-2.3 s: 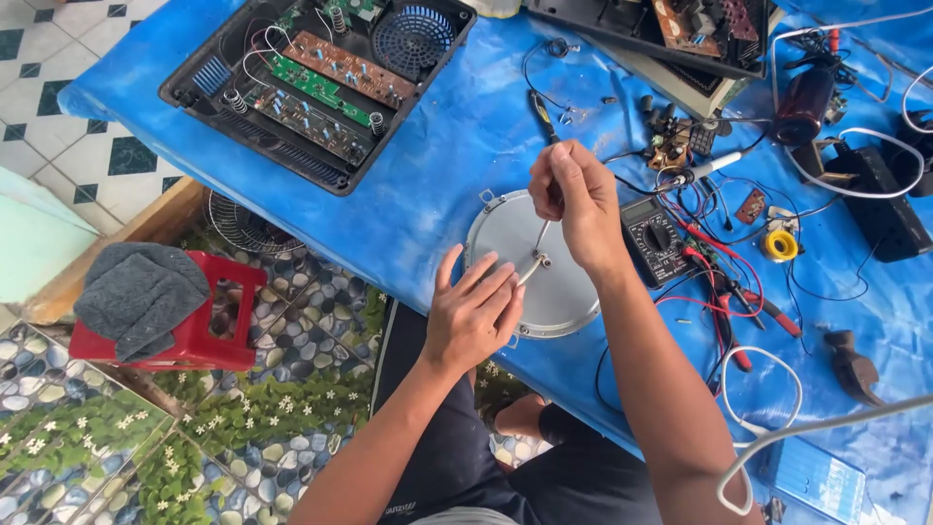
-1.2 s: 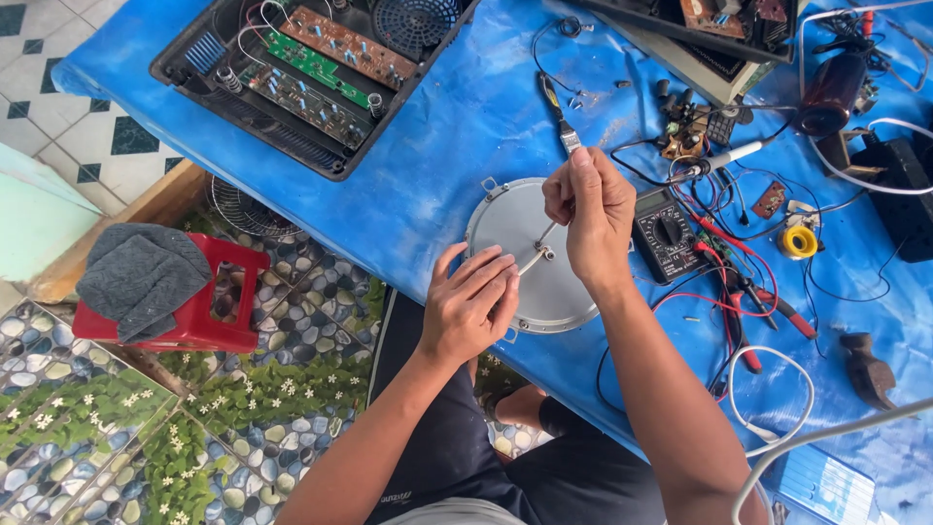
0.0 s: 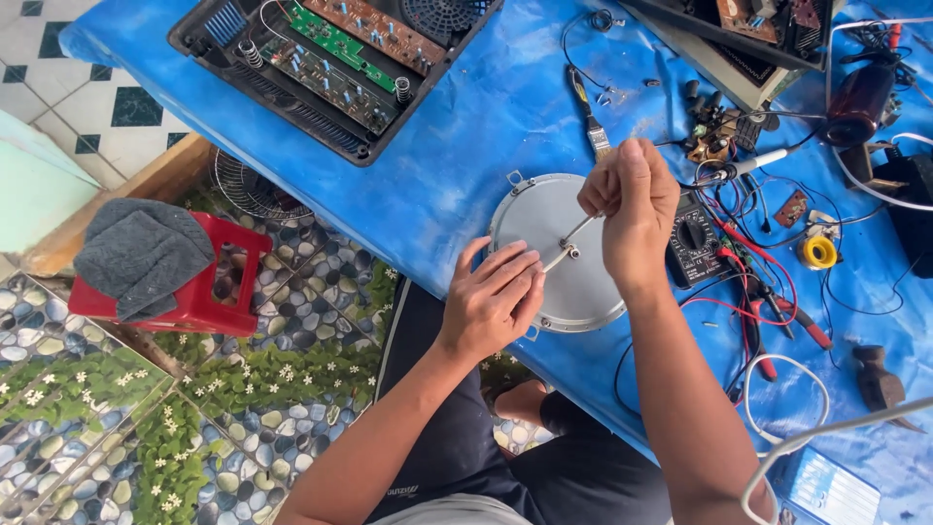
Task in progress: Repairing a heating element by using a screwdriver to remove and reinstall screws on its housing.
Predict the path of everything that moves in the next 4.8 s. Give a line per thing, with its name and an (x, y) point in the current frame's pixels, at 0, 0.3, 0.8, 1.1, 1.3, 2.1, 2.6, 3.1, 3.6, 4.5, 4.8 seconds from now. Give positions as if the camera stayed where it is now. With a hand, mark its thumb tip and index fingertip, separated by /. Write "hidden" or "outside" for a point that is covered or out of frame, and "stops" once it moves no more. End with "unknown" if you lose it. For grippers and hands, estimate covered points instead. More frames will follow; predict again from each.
screwdriver: (585, 223) (570, 234) (577, 225) (572, 234) (581, 226) (596, 219) stops
right hand: (631, 144)/(618, 191) (601, 169)/(610, 217) (633, 142)/(610, 192) (617, 160)/(618, 213) (650, 149)/(615, 192) (585, 213)/(598, 204) (590, 203)/(606, 191) (582, 217)/(618, 190) (591, 206)/(611, 189) (584, 201)/(621, 187) (575, 216)/(600, 195)

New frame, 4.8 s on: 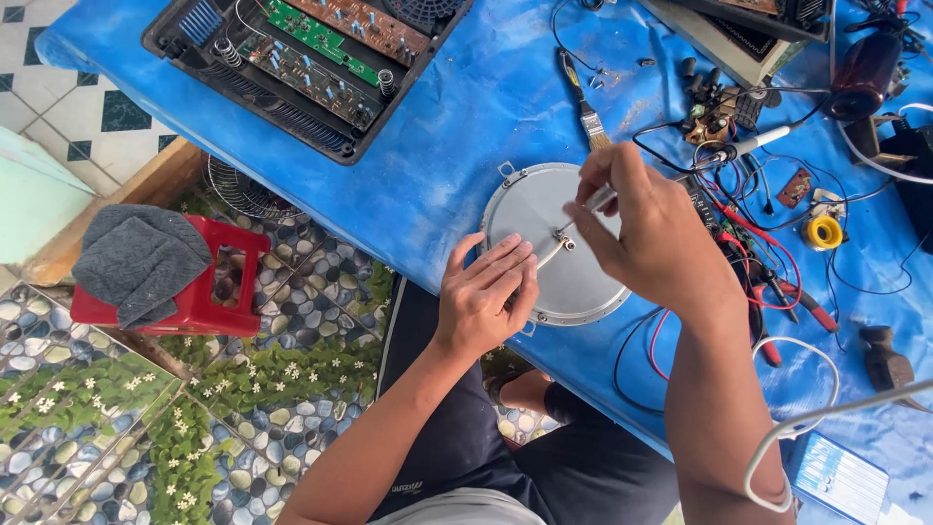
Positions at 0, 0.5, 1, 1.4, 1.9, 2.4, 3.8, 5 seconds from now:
screwdriver: (590, 206) hidden hidden hidden hidden hidden (616, 222) (599, 239)
left hand: (533, 264)/(535, 263) (531, 267)/(535, 263) (532, 267)/(535, 263) (532, 267)/(536, 263) (533, 268)/(537, 263) (532, 267)/(534, 264) (534, 270)/(536, 263) (542, 276)/(562, 251)
right hand: (567, 209)/(592, 187) (561, 240)/(571, 224) (559, 233)/(566, 229) (563, 234)/(565, 228) (557, 234)/(564, 229) (527, 135)/(530, 134) (668, 120)/(624, 148) (690, 190)/(649, 224)

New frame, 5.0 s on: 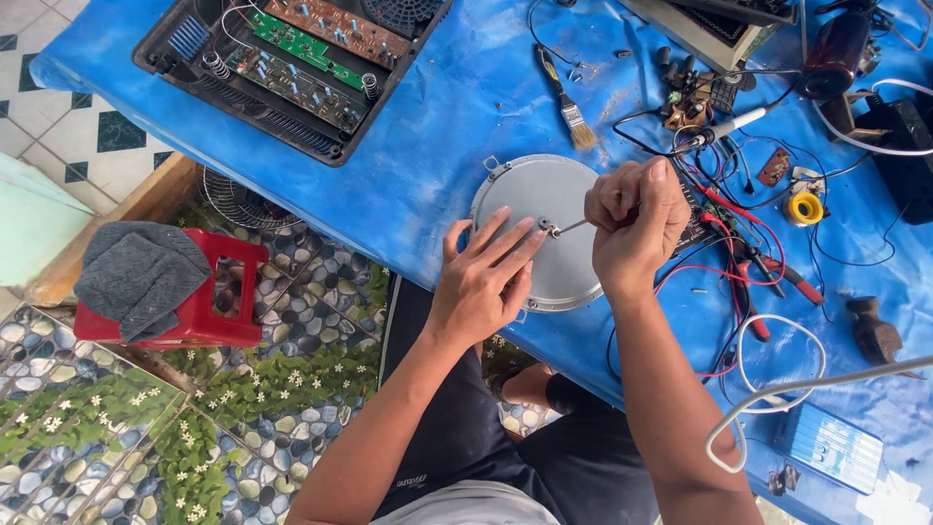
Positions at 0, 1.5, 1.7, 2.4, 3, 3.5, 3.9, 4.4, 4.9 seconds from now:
screwdriver: (579, 223) (567, 222) (564, 225) (578, 214) (559, 221) (572, 218) (587, 203) (594, 206) (586, 208)
left hand: (527, 263)/(546, 238) (528, 264)/(545, 223) (528, 263)/(545, 222) (530, 260)/(549, 219) stops
right hand: (660, 169)/(625, 205) (621, 154)/(626, 205) (608, 173)/(621, 214) (673, 155)/(625, 179) (604, 173)/(598, 225) (627, 153)/(617, 216) (581, 153)/(595, 181) (581, 203)/(604, 183) (583, 216)/(584, 196)

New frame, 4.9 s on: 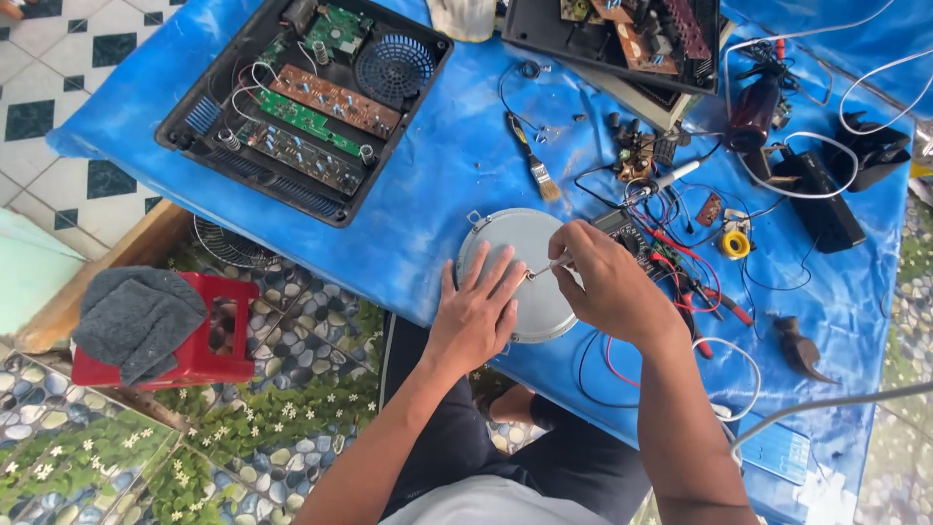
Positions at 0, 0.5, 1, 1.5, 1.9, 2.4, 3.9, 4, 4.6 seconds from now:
right hand: (554, 269)/(554, 255) (566, 259)/(569, 243) (578, 239)/(567, 228) (555, 256)/(544, 253) (538, 280)/(536, 274) (536, 280)/(537, 274) (538, 277)/(538, 272) (533, 282)/(538, 274) (517, 195)/(521, 192)

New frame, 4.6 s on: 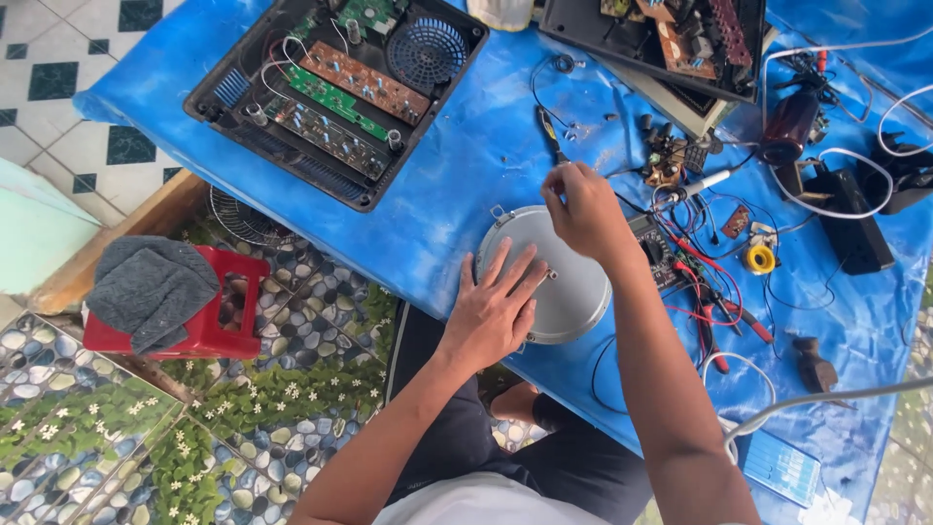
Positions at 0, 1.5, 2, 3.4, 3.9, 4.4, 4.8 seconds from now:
screwdriver: hidden hidden hidden (550, 219) (575, 237) (606, 258) (635, 279)
round gray heating plate: (544, 274) (544, 274) (544, 274) (544, 274) (544, 274) (546, 293) (547, 301)
white-sleeved sensor wire: hidden (534, 281) (525, 257) (472, 151) (437, 174) stops
left hand: (531, 303)/(548, 268) (525, 297)/(539, 267) (522, 266)/(522, 266) (472, 159)/(455, 135) (488, 241)/(480, 212) (508, 278)/(485, 248) (528, 294)/(489, 253)
right hand: (542, 193)/(546, 190) (556, 279)/(550, 263) (551, 251)/(551, 236) (498, 148)/(498, 138) (578, 201)/(584, 193) (586, 263)/(604, 271) (664, 244)/(646, 229)

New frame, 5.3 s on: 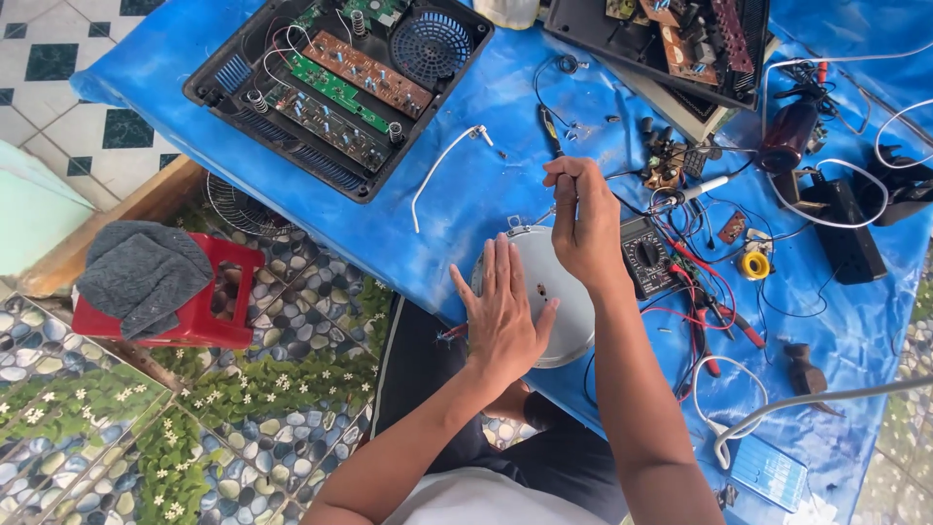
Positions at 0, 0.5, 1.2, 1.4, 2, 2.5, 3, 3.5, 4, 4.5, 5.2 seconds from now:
left hand: (557, 300)/(516, 247) (555, 296)/(513, 244) (554, 296)/(515, 244) (554, 298)/(517, 245) (552, 300)/(536, 253) (555, 302)/(548, 262) stops
right hand: (567, 179)/(545, 170) (567, 176)/(547, 166) (556, 174)/(543, 164) (556, 175)/(543, 163) (560, 170)/(550, 162) (561, 159)/(563, 160) (554, 158)/(558, 167) (554, 158)/(559, 169) (565, 164)/(547, 182) (581, 164)/(554, 187) (554, 151)/(544, 192)

